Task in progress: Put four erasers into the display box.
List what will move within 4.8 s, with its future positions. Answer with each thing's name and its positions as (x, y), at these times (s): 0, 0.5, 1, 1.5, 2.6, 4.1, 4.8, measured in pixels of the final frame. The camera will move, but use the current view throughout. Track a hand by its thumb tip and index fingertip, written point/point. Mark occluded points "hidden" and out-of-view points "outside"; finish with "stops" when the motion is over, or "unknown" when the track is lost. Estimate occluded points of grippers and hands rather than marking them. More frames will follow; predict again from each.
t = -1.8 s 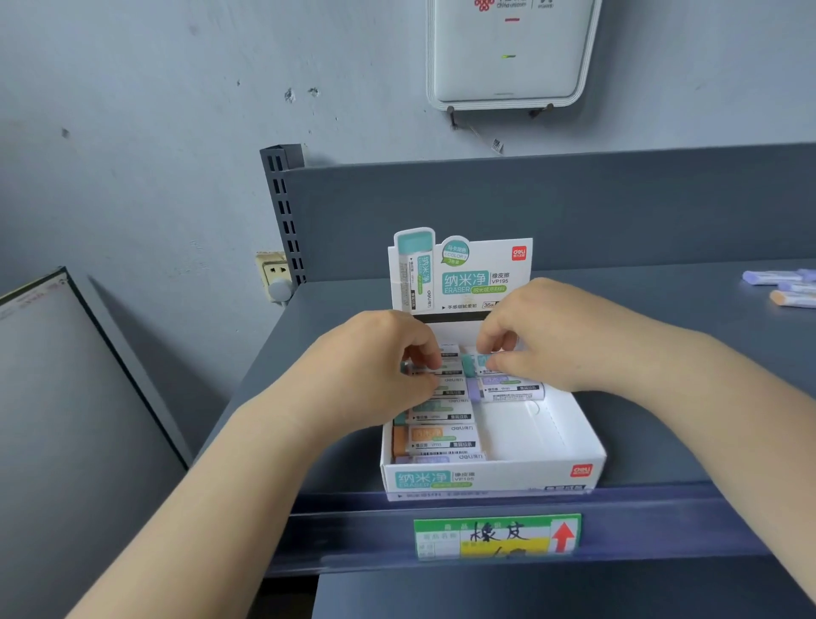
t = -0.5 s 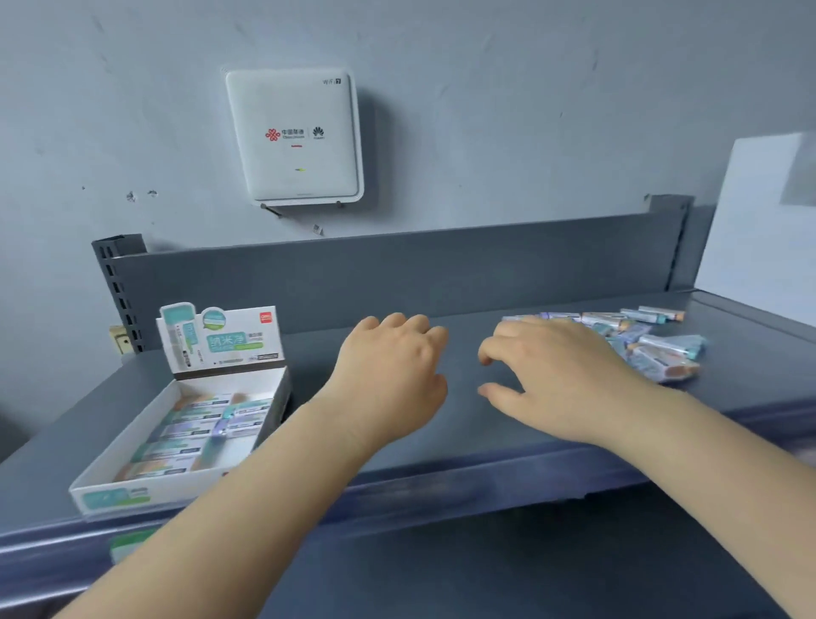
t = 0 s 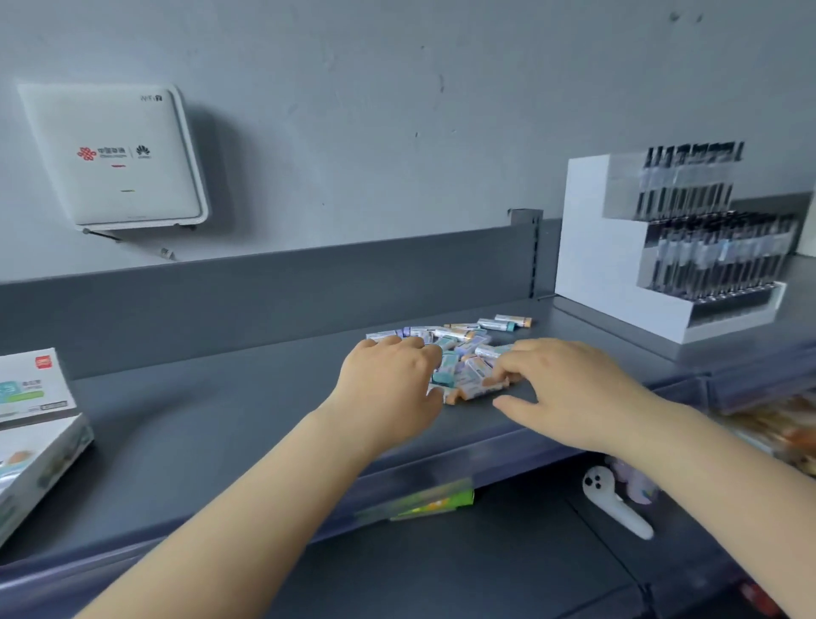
teal-tipped eraser: (497, 325) (497, 325) (497, 325) (496, 329) (489, 304) outside outside
orange-tipped eraser: (514, 320) (514, 320) (514, 320) (507, 321) (530, 301) (6, 478) outside
left hand: (441, 372)/(439, 349) (488, 317)/(483, 314) (496, 315)/(494, 307) (496, 324)/(491, 318) (489, 313)/(493, 306) outside outside
right hand: (483, 385)/(484, 370) (536, 334)/(534, 328) (527, 311)/(526, 308) (512, 318)/(515, 325) (525, 304)/(516, 287) outside outside

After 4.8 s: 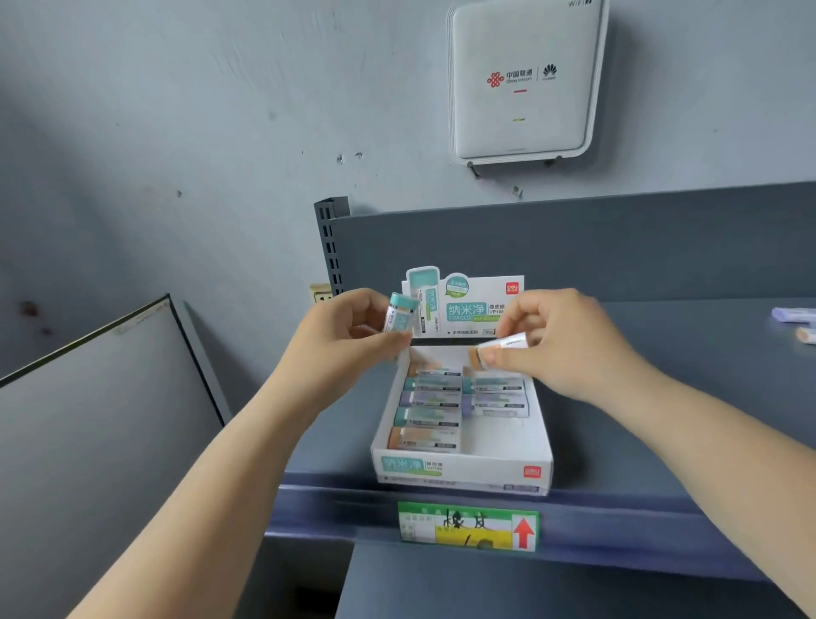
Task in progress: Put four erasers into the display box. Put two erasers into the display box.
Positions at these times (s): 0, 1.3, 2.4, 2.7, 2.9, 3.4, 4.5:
teal-tipped eraser: (399, 316) (422, 337) (486, 399) (491, 406) (494, 412) (496, 424) (496, 424)
orange-tipped eraser: (500, 350) (479, 369) (487, 370) stops
left hand: (410, 330)/(410, 325) (441, 342)/(428, 328) (453, 378)/(453, 372) (460, 391)/(460, 385) (465, 391)/(462, 389) (455, 374)/(455, 367) outside
right hand: (475, 355)/(497, 341) (482, 345)/(467, 355) (492, 382)/(491, 387) (502, 393)/(497, 396) (499, 401)/(500, 405) (488, 378)/(485, 383) outside

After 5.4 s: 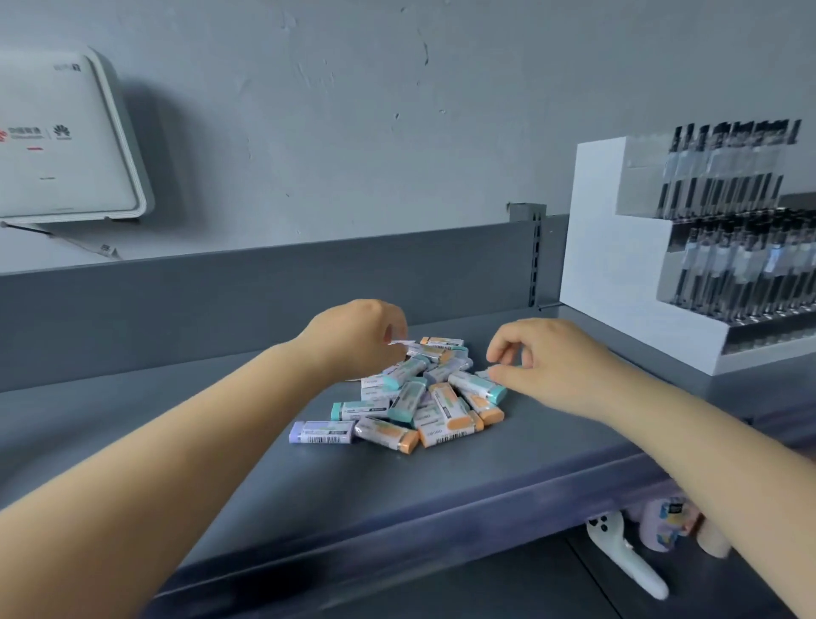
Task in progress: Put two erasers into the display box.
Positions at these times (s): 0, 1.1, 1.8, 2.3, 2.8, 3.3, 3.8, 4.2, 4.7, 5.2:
orange-tipped eraser: (442, 342) (449, 341) (411, 316) (335, 343) (103, 417) outside outside outside outside outside
purple-tipped eraser: (449, 369) (441, 375) (461, 347) (447, 319) (272, 385) outside outside outside outside outside
left hand: (403, 342)/(406, 334) (444, 342)/(443, 341) (409, 317)/(410, 309) (334, 345)/(332, 339) (116, 406)/(115, 402) outside outside outside outside outside
right hand: (487, 367)/(486, 365) (444, 364)/(467, 357) (451, 337)/(452, 328) (436, 311)/(430, 304) (259, 396)/(243, 377) outside outside outside outside outside

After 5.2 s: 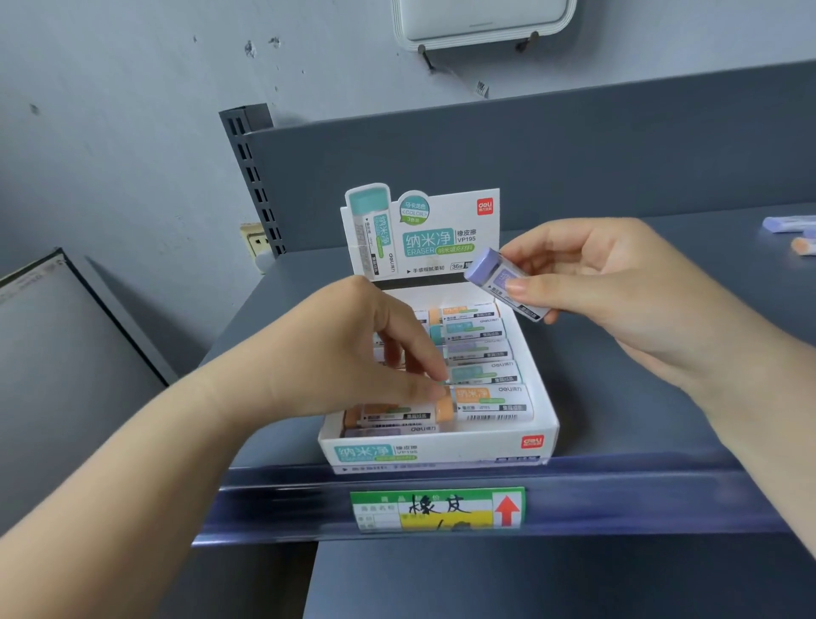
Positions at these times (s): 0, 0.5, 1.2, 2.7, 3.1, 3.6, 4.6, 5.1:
purple-tipped eraser: (507, 285) (484, 365) (480, 421) hidden hidden hidden hidden hidden
left hand: (449, 395)/(461, 385) (428, 364)/(440, 361) (425, 360)/(431, 362) outside outside outside outside outside
right hand: (488, 297)/(483, 272) (484, 383)/(472, 361) (458, 422)/(469, 427) outside outside outside outside outside

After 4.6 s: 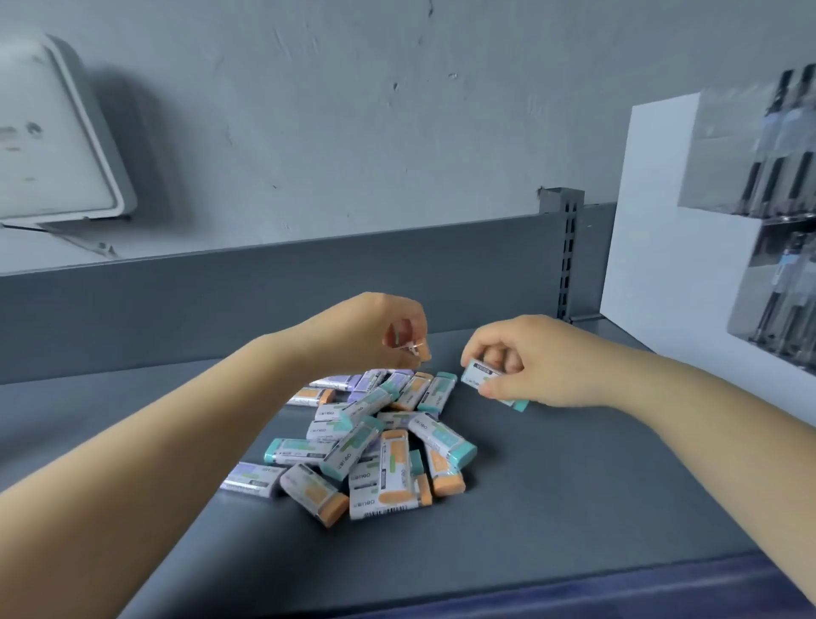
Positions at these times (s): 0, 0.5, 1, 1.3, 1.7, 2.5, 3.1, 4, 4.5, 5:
orange-tipped eraser: (411, 350) (354, 375) outside outside outside outside outside outside stops
teal-tipped eraser: (495, 384) (474, 386) (139, 530) outside outside outside outside outside outside outside
left hand: (422, 363)/(424, 349) (368, 360)/(357, 353) outside outside outside outside outside outside outside outside
right hand: (473, 388)/(459, 373) (447, 369)/(433, 352) (150, 495)/(168, 489) outside outside outside outside outside outside outside

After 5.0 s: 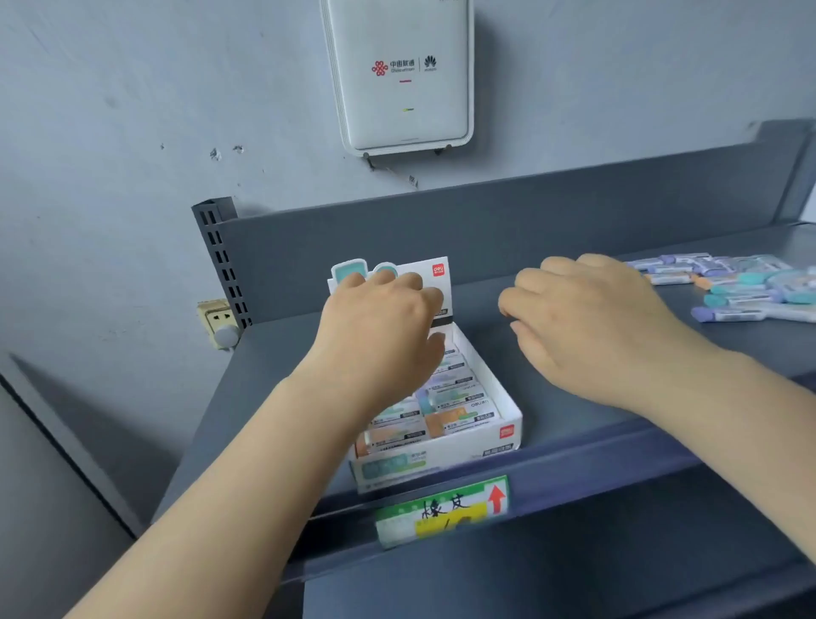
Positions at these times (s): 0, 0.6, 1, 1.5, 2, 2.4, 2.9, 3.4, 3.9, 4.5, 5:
purple-tipped eraser: hidden hidden hidden (700, 256) (700, 256) (694, 259) (693, 255) (709, 229) (730, 196) (731, 233) (646, 313)
teal-tipped eraser: hidden hidden (783, 262) (783, 262) (783, 262) (775, 258) (767, 259) (777, 226) (800, 182) outside (769, 300)
left hand: (450, 314)/(438, 297) (751, 324)/(707, 289) outside/(807, 256) (765, 240)/(740, 220) (700, 248)/(685, 234) (697, 252)/(687, 256) (694, 258)/(688, 255) (707, 231)/(707, 227) (728, 196)/(724, 195) (724, 233)/(724, 230) (641, 310)/(642, 299)
right hand: (533, 325)/(546, 333) (801, 322)/(774, 300) outside outside (768, 254)/(778, 246) (755, 262)/(762, 247) (766, 258)/(768, 263) (771, 233)/(766, 226) (790, 190)/(787, 181) outside (745, 310)/(748, 298)

